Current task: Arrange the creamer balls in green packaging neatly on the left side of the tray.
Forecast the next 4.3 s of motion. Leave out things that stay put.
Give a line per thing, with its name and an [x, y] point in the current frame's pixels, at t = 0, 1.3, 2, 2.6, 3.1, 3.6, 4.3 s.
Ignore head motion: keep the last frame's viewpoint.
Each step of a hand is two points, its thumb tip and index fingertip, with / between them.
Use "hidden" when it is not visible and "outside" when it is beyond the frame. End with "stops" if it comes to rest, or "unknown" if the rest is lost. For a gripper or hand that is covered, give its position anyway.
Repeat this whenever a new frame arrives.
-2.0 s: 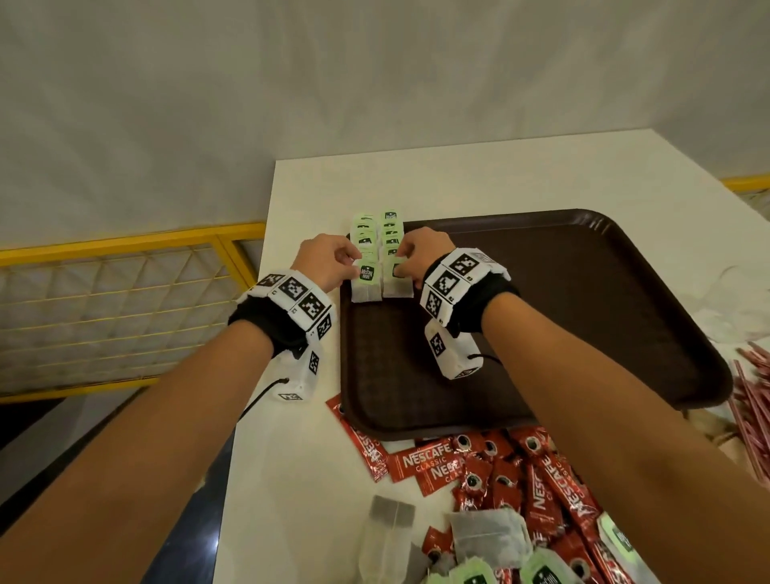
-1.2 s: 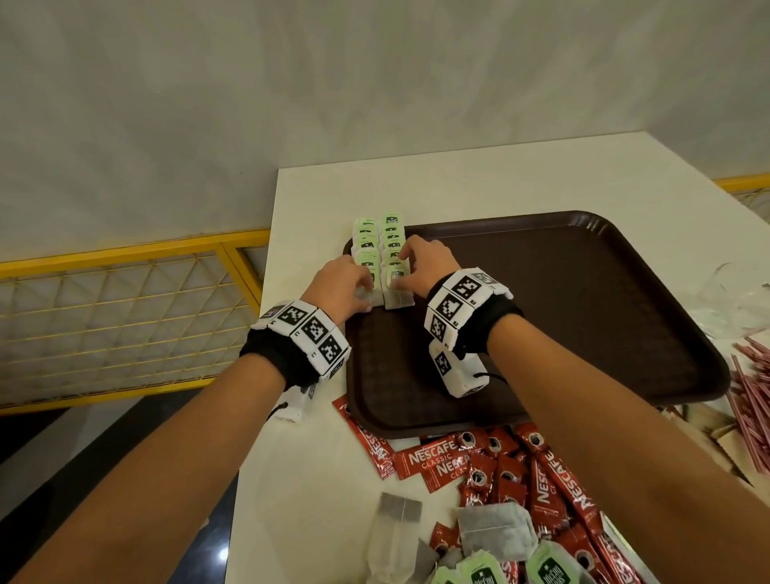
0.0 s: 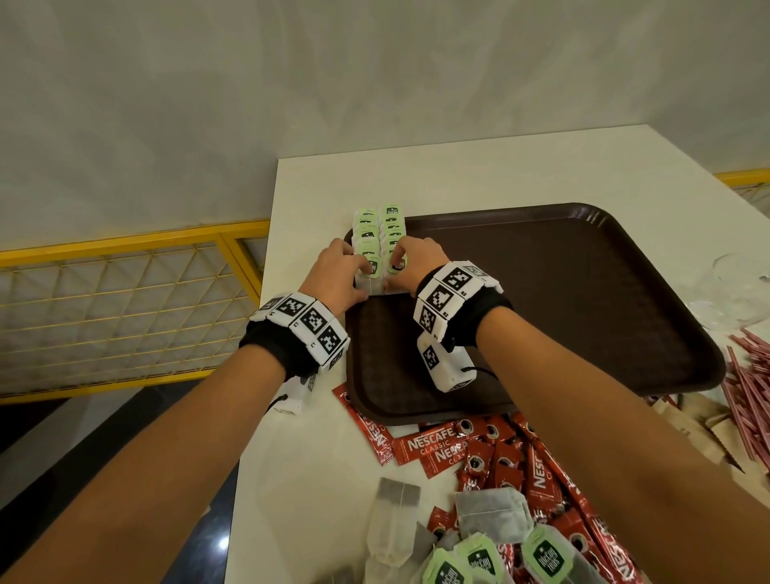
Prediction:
green-tagged tea bag: [395, 270] [404, 289] [404, 289] [404, 289] [404, 289] hidden hidden
green-tagged tea bag: [393, 520] [392, 514] [404, 502] [411, 430] [370, 345] [368, 294] [369, 284]
green-tagged tea bag: [493, 515] [443, 495] [472, 452] [454, 425] [430, 354] [401, 293] [400, 284]
left hand: [366, 290]/[367, 265] [388, 575]/[404, 500] [402, 536]/[445, 495] [399, 431]/[416, 410] [364, 342]/[381, 318] [366, 288]/[364, 272] [369, 276]/[368, 260]
right hand: [386, 280]/[395, 262] [459, 520]/[455, 485] [475, 457]/[475, 437] [463, 425]/[454, 426] [433, 340]/[433, 337] [400, 286]/[395, 274] [401, 271]/[401, 263]

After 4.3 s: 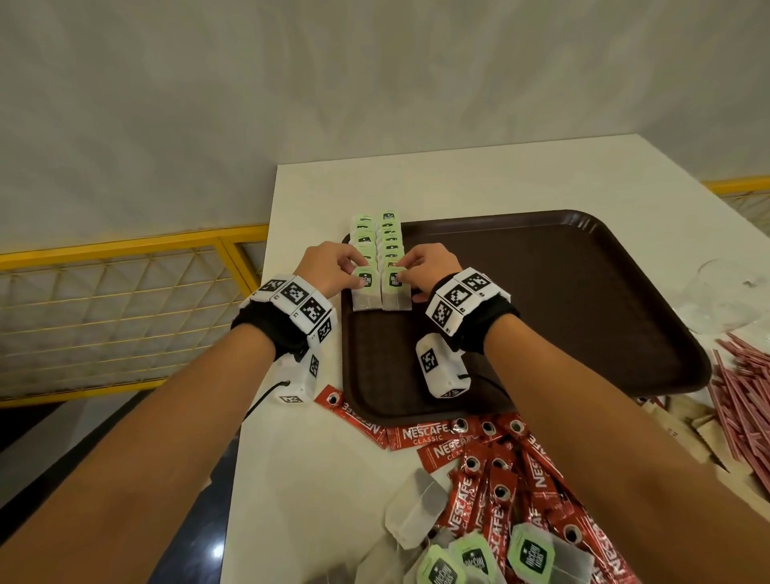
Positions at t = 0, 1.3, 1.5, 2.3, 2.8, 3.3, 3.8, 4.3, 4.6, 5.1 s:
green-tagged tea bag: [416, 507] [416, 507] [416, 507] [416, 507] [416, 507] [421, 495] [431, 500] [427, 426] [377, 341] [366, 293]
green-tagged tea bag: [547, 556] [547, 556] [547, 556] [547, 556] [547, 556] [552, 567] [512, 492] [490, 412] [440, 341] [400, 293]
left hand: [365, 280]/[365, 264] [366, 303]/[369, 292] [364, 303]/[369, 292] [374, 298]/[378, 274] [422, 503]/[418, 455] [420, 532]/[442, 473] [404, 515]/[451, 477] [410, 413]/[418, 408] [358, 338]/[366, 327] [348, 290]/[354, 275]
right hand: [397, 275]/[397, 267] [389, 296]/[406, 288] [393, 293]/[406, 287] [398, 274]/[414, 267] [436, 419]/[436, 396] outside/[516, 513] [500, 509]/[507, 490] [494, 413]/[472, 393] [447, 339]/[436, 319] [402, 292]/[404, 281]

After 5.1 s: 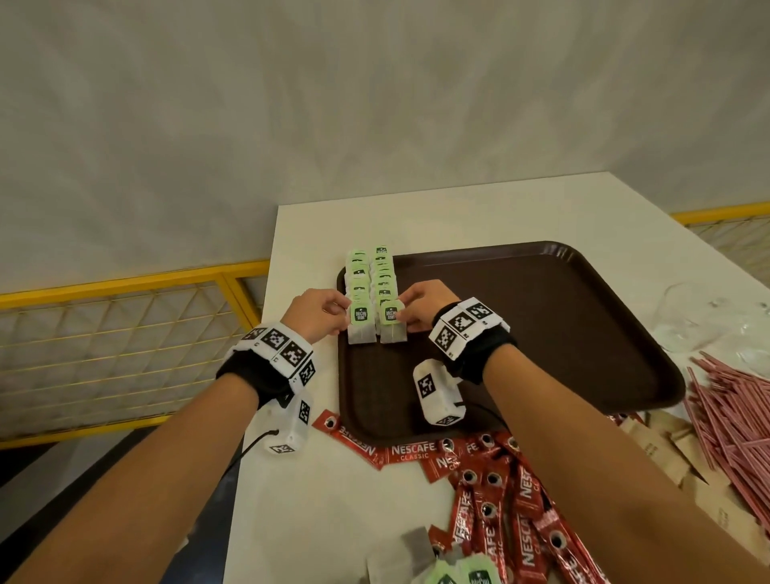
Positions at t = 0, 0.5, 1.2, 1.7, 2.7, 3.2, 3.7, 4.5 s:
green-tagged tea bag: [361, 321] [362, 327] [362, 323] [361, 325] [368, 342] [368, 342] [368, 342] hidden
green-tagged tea bag: [392, 320] [390, 323] [390, 322] [389, 322] [397, 338] [397, 338] [397, 338] hidden
green-tagged tea bag: hidden hidden hidden hidden hidden [466, 500] [373, 397] [363, 334]
green-tagged tea bag: hidden hidden hidden hidden [615, 535] [582, 481] [475, 392] [393, 332]
left hand: [344, 318]/[350, 305] [370, 344]/[372, 322] [369, 342]/[364, 325] [367, 345]/[365, 325] outside/[472, 548] [471, 484]/[482, 486] [363, 402]/[364, 380] [356, 321]/[360, 311]
right hand: [395, 319]/[395, 309] [384, 319]/[403, 307] [385, 332]/[402, 312] [382, 321]/[403, 302] [600, 548]/[578, 480] [560, 478]/[565, 453] [478, 400]/[475, 380] [387, 327]/[393, 314]

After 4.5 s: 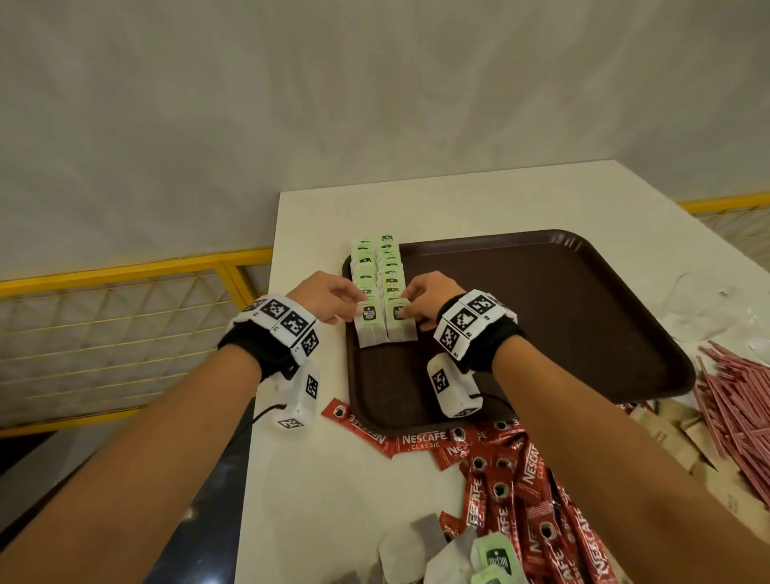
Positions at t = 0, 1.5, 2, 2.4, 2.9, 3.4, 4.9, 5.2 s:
green-tagged tea bag: [410, 548] [410, 548] [410, 548] [410, 548] [399, 532] [390, 437] [375, 336] [376, 336]
green-tagged tea bag: [451, 564] [451, 564] [451, 564] [451, 564] [450, 535] [439, 434] [406, 332] [406, 332]
left hand: [364, 310]/[367, 299] [383, 342]/[378, 324] [407, 418]/[407, 399] outside/[415, 531] [403, 538]/[413, 516] [371, 431]/[392, 411] [381, 326]/[371, 305] [378, 357]/[375, 329]
right hand: [395, 316]/[400, 303] [393, 327]/[411, 308] [405, 388]/[412, 366] [448, 565]/[439, 519] [457, 573]/[440, 520] [441, 426]/[435, 422] [408, 320]/[411, 302] [400, 344]/[421, 333]

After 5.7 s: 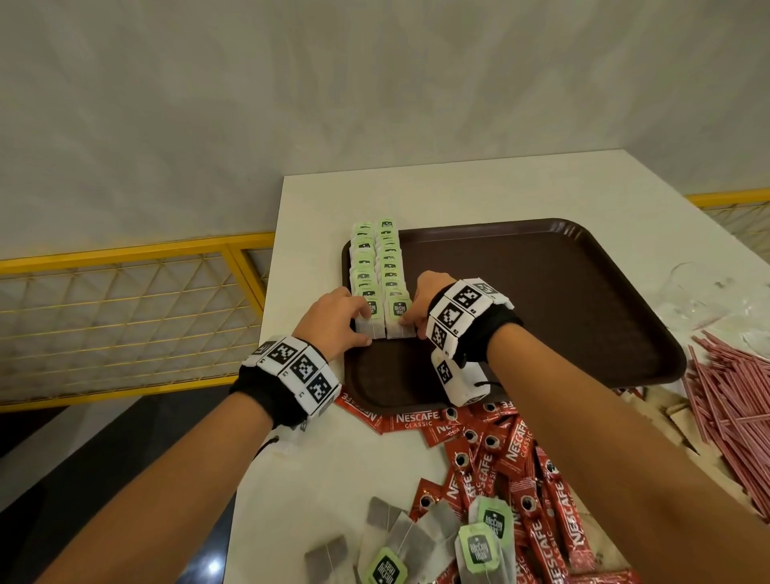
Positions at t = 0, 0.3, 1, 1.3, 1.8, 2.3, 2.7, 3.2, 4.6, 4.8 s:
green-tagged tea bag: [399, 315] [398, 317] [400, 331] [400, 331] [400, 331] [400, 331] hidden hidden hidden hidden
green-tagged tea bag: [396, 555] [396, 555] [396, 555] [402, 542] [367, 456] [358, 386] [364, 345] [379, 325] [371, 331] [372, 331]
green-tagged tea bag: [439, 531] [439, 531] [439, 531] [434, 521] [424, 504] [434, 412] [410, 348] [411, 328] [403, 330] [402, 330]
left hand: [373, 337]/[369, 312] [372, 338]/[369, 315] [405, 519]/[401, 472] outside/[392, 522] [368, 476]/[370, 455] [364, 397]/[367, 384] [358, 339]/[361, 330] [375, 312]/[376, 306] [378, 315]/[371, 294] [381, 347]/[374, 322]
right hand: [397, 324]/[415, 314] [395, 324]/[414, 315] [412, 478]/[414, 438] [430, 563]/[418, 497] [418, 503]/[434, 499] [404, 417]/[432, 408] [403, 338]/[401, 336] [403, 324]/[410, 321] [400, 321]/[411, 313] [398, 330]/[412, 322]

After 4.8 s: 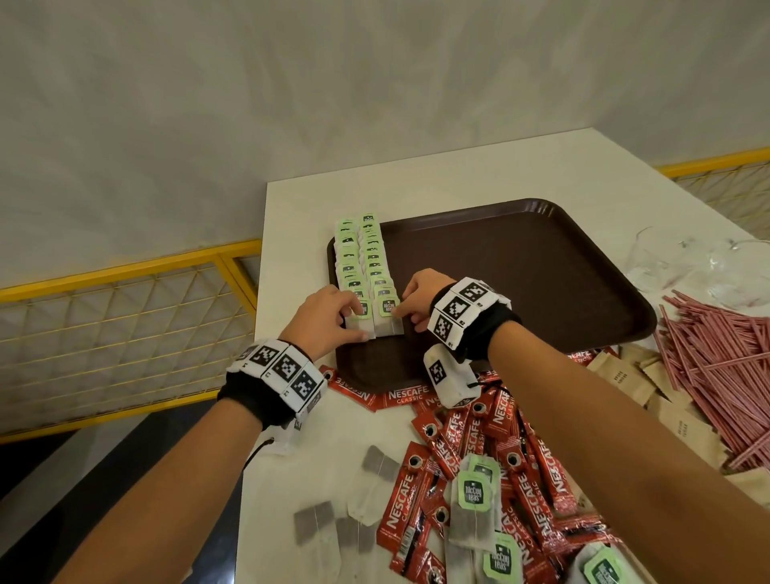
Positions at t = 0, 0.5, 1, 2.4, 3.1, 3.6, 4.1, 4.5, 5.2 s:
green-tagged tea bag: [387, 314] [386, 314] [386, 324] [381, 354] hidden hidden hidden hidden hidden
green-tagged tea bag: [373, 482] [373, 482] [373, 482] [371, 418] [363, 340] [359, 327] stops
green-tagged tea bag: [472, 508] [472, 508] [472, 508] [453, 458] [401, 337] [389, 321] stops
left hand: [369, 332]/[361, 310] [368, 339]/[361, 319] [379, 396]/[380, 371] [360, 402]/[361, 402] [354, 333]/[363, 311] [354, 316]/[354, 305] [367, 332]/[361, 313] [366, 351]/[360, 331] [368, 350]/[358, 336]
right hand: [384, 316]/[398, 307] [381, 325]/[394, 314] [395, 322]/[407, 309] [439, 458]/[444, 447] [404, 330]/[393, 322] [384, 314]/[386, 302] [391, 318]/[407, 303] [387, 339]/[404, 326] [389, 336]/[401, 327]

